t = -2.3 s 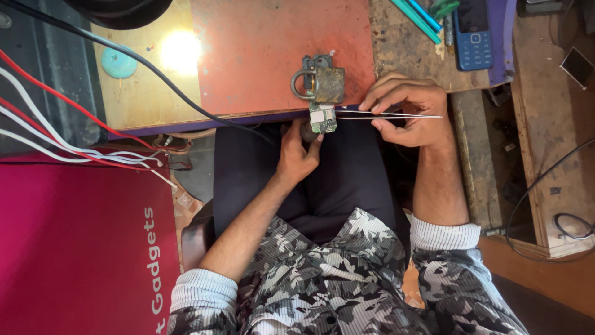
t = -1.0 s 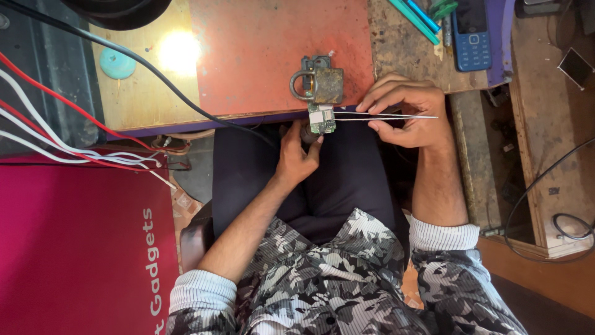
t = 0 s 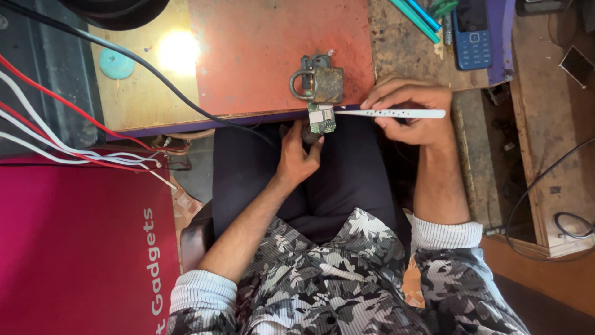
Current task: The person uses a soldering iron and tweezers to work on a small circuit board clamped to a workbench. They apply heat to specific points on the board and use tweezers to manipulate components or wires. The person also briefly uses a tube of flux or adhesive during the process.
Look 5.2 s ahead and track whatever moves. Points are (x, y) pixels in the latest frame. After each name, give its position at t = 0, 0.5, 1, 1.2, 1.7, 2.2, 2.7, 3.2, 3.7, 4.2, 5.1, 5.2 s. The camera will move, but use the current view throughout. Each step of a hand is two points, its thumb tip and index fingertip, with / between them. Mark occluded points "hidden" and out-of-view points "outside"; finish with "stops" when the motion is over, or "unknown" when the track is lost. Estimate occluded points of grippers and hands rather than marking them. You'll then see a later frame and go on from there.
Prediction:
long metal tweezers: (390, 114) (398, 105) (391, 108) (390, 107) (390, 105) (390, 101) stops
right hand: (375, 118)/(376, 106) (381, 102)/(393, 98) (371, 104)/(383, 101) (371, 105)/(382, 102) (372, 102)/(380, 99) (373, 97)/(383, 98) (371, 97)/(378, 94) (370, 96)/(376, 96) stops

